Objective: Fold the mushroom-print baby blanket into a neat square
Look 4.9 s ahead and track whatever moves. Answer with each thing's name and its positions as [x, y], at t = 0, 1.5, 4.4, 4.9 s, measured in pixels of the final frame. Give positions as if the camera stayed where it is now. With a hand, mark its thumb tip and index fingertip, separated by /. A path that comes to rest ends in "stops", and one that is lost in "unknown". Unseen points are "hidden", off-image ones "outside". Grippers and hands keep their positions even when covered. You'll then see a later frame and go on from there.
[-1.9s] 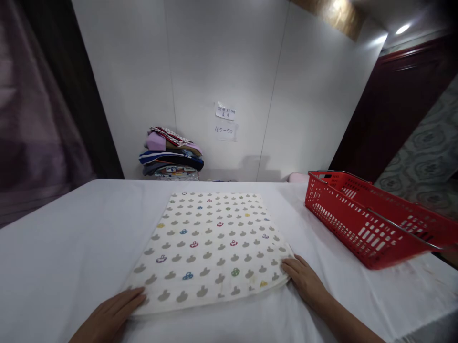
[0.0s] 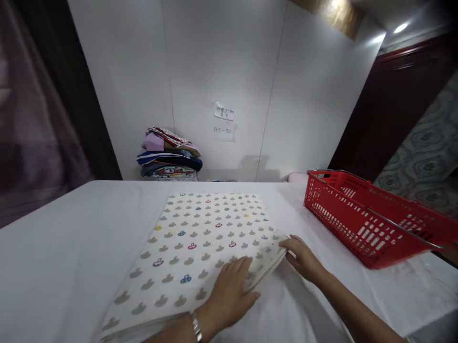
white mushroom-print baby blanket: [204, 248] [206, 239] [223, 230] [216, 231]
left hand: [251, 295]/[250, 261] [243, 272]/[243, 268] [177, 204]/[175, 208] [174, 207]/[173, 212]
right hand: [287, 252]/[278, 246] [267, 217]/[264, 215] [257, 198]/[256, 199] [254, 199]/[254, 200]

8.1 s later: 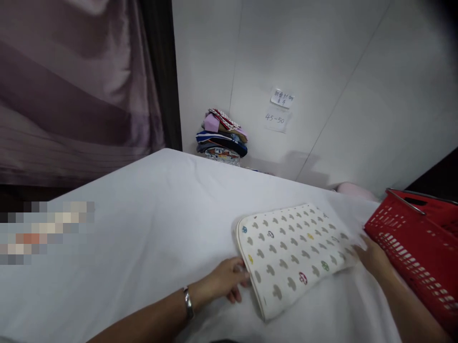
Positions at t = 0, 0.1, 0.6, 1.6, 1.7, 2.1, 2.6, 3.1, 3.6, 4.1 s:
white mushroom-print baby blanket: [293, 252] [288, 252] [297, 248] [292, 245] [292, 247] [288, 247] [284, 250] stops
left hand: [252, 272]/[249, 267] [245, 258]/[243, 256] [235, 229]/[235, 233] [237, 218]/[236, 222] [238, 217]/[237, 223] [240, 220]/[237, 223] [241, 221]/[240, 222] [248, 222]/[246, 228] [244, 224]/[240, 231] [238, 223]/[234, 230]

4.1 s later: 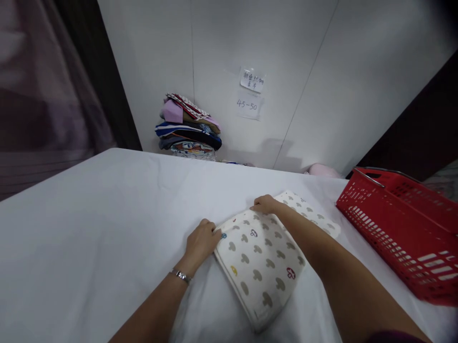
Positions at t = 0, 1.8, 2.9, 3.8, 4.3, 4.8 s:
white mushroom-print baby blanket: [270, 248] [248, 232] [249, 242] [248, 243] [258, 241] [262, 243]
left hand: [219, 229]/[216, 238] [256, 279]/[256, 251] [248, 259]/[242, 236] [227, 234]/[219, 218] [229, 235]/[221, 218] [186, 232]/[182, 228]
right hand: [251, 209]/[255, 210] [315, 224]/[316, 223] [278, 217]/[279, 205] [277, 205]/[278, 198] [252, 279]/[246, 255] [252, 286]/[246, 262]

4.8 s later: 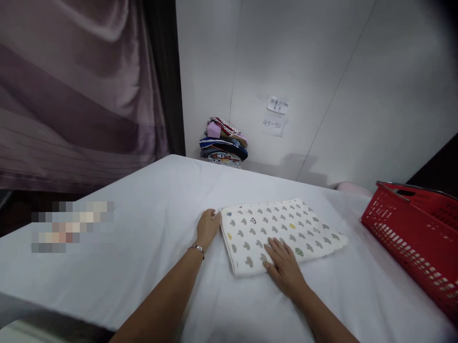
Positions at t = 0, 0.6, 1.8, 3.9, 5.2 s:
white mushroom-print baby blanket: [278, 232] [276, 234] [279, 233] [237, 236] [238, 234]
left hand: [219, 212]/[216, 211] [225, 217]/[222, 219] [223, 213]/[220, 215] [211, 193]/[205, 187] [242, 240]/[242, 226]
right hand: [266, 263]/[263, 245] [267, 263]/[264, 246] [266, 264]/[263, 247] [312, 254]/[311, 255] [300, 227]/[301, 236]

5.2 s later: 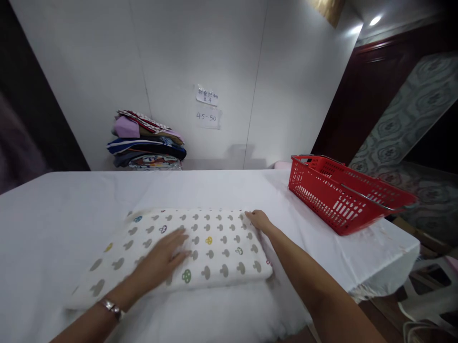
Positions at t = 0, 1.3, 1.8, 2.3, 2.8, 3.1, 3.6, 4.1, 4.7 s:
white mushroom-print baby blanket: [182, 248] [182, 249] [179, 250] [179, 250] [186, 252] [200, 255] stops
left hand: [186, 253]/[186, 237] [198, 292]/[221, 267] [256, 243]/[253, 229] [260, 242]/[256, 226] [227, 234]/[229, 225] [191, 239]/[187, 227] [127, 230]/[126, 229] unknown
right hand: [246, 212]/[249, 220] [251, 224]/[253, 219] [261, 266]/[265, 241] [267, 279]/[263, 254] [235, 239]/[234, 221] [234, 235]/[237, 222] [232, 235]/[235, 222] [225, 230]/[226, 218] [225, 229]/[226, 219]

